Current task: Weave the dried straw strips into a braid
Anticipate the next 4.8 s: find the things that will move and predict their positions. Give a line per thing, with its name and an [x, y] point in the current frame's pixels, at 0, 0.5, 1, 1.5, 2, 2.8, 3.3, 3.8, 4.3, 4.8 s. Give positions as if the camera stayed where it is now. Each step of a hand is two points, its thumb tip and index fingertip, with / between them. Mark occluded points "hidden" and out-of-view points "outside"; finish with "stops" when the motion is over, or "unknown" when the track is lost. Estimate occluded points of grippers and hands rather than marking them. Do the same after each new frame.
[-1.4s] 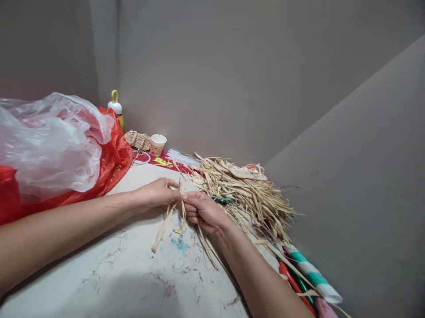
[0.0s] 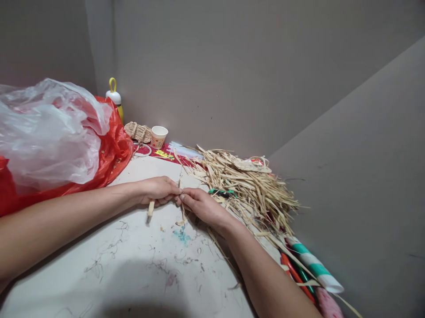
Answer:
left hand: [185, 193]/[181, 202] [182, 193]/[177, 196] [180, 193]/[174, 195] [185, 192]/[183, 196] [187, 191]/[181, 193] [183, 196]/[182, 201] [184, 194]/[187, 199] [186, 202]/[181, 172] [182, 204]/[181, 172] [186, 194]/[186, 193]
right hand: [179, 195]/[179, 205] [185, 194]/[187, 204] [177, 201]/[178, 212] [175, 213]/[175, 217] [196, 179]/[196, 187] [182, 193]/[190, 200] [182, 194]/[185, 202] [184, 192]/[194, 198] [179, 196]/[187, 200] [182, 197]/[189, 200]

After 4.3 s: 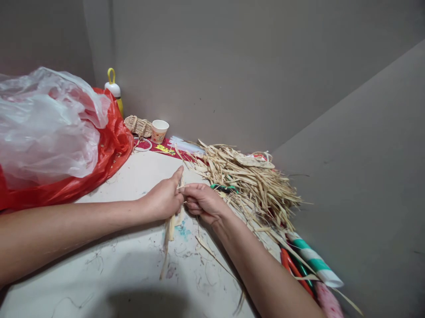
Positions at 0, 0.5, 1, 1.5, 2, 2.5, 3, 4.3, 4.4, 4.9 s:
left hand: [182, 199]/[182, 167] [186, 189]/[186, 188] [179, 189]/[181, 196] [186, 187]/[178, 195] [175, 188]/[170, 186] [168, 195]/[161, 194] [185, 181]/[175, 184] [184, 194]/[181, 198] [182, 190]/[181, 195] [176, 181]/[178, 175]

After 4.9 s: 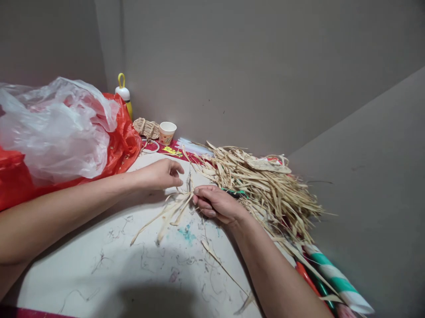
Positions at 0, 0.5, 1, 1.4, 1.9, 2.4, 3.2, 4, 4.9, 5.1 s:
left hand: [181, 184]/[184, 178] [174, 207]/[174, 209] [185, 184]/[189, 183] [192, 196]/[187, 201] [188, 196]/[187, 200] [193, 192]/[191, 192] [192, 197]/[195, 194] [190, 195]/[190, 196] [187, 193]/[187, 201] [190, 193]/[186, 202]
right hand: [193, 191]/[196, 201] [198, 187]/[201, 197] [190, 190]/[192, 201] [191, 188]/[196, 199] [190, 189]/[197, 199] [192, 188]/[195, 198] [187, 188]/[194, 200] [188, 192]/[200, 200] [188, 198]/[191, 202] [188, 200]/[192, 204]

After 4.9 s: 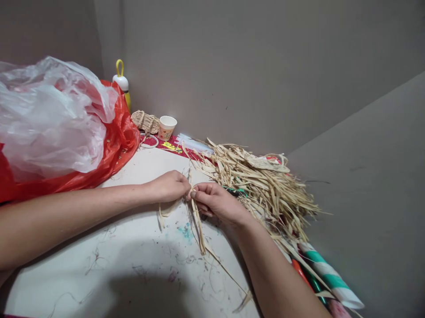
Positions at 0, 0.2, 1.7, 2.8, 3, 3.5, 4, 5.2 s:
left hand: [188, 190]/[187, 199] [191, 191]/[187, 200] [202, 192]/[197, 196] [198, 195]/[196, 199] stops
right hand: [189, 196]/[191, 199] [188, 198]/[193, 202] [184, 234]/[189, 247] [248, 178]/[244, 174] [260, 168]/[253, 162] [255, 177]/[246, 178] [239, 169]/[238, 171] [242, 161]/[241, 161]

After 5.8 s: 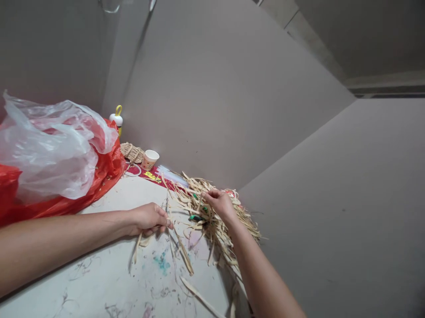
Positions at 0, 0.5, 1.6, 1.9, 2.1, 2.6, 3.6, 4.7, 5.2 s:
single dried straw strip: [222, 231] [235, 229] [173, 239] [171, 242] [165, 242] [153, 252] [147, 241] [143, 241] hidden
left hand: [177, 225]/[173, 230] [178, 225]/[173, 229] [175, 222]/[169, 224] [175, 220]/[170, 224] [175, 220]/[169, 222] [177, 219]/[172, 222] [178, 219]/[176, 225] [168, 220]/[165, 229] [163, 220]/[160, 229]
right hand: [203, 193]/[206, 200] [224, 193]/[221, 196] [173, 233]/[170, 224] [172, 233]/[169, 224] [167, 239]/[165, 223] [177, 221]/[178, 216] [175, 213]/[176, 219] [167, 219]/[171, 230] [164, 217]/[169, 225]

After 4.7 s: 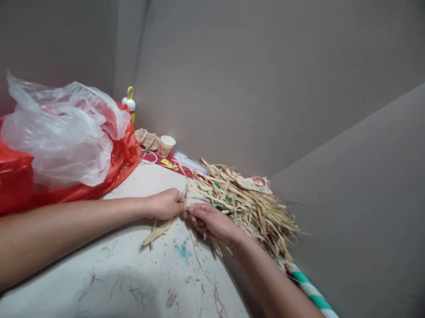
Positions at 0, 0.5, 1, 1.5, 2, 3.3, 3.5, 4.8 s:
left hand: [188, 209]/[185, 218] [181, 208]/[179, 217] [187, 214]/[184, 224] [184, 208]/[177, 216] [174, 228]/[178, 215] [187, 209]/[184, 215] [190, 209]/[186, 216] [195, 214]/[186, 220]
right hand: [186, 208]/[191, 219] [182, 206]/[189, 214] [188, 211]/[191, 218] [188, 211]/[187, 217] [188, 210]/[192, 217] [188, 208]/[190, 218] [188, 208]/[189, 220] [183, 232]/[182, 248]

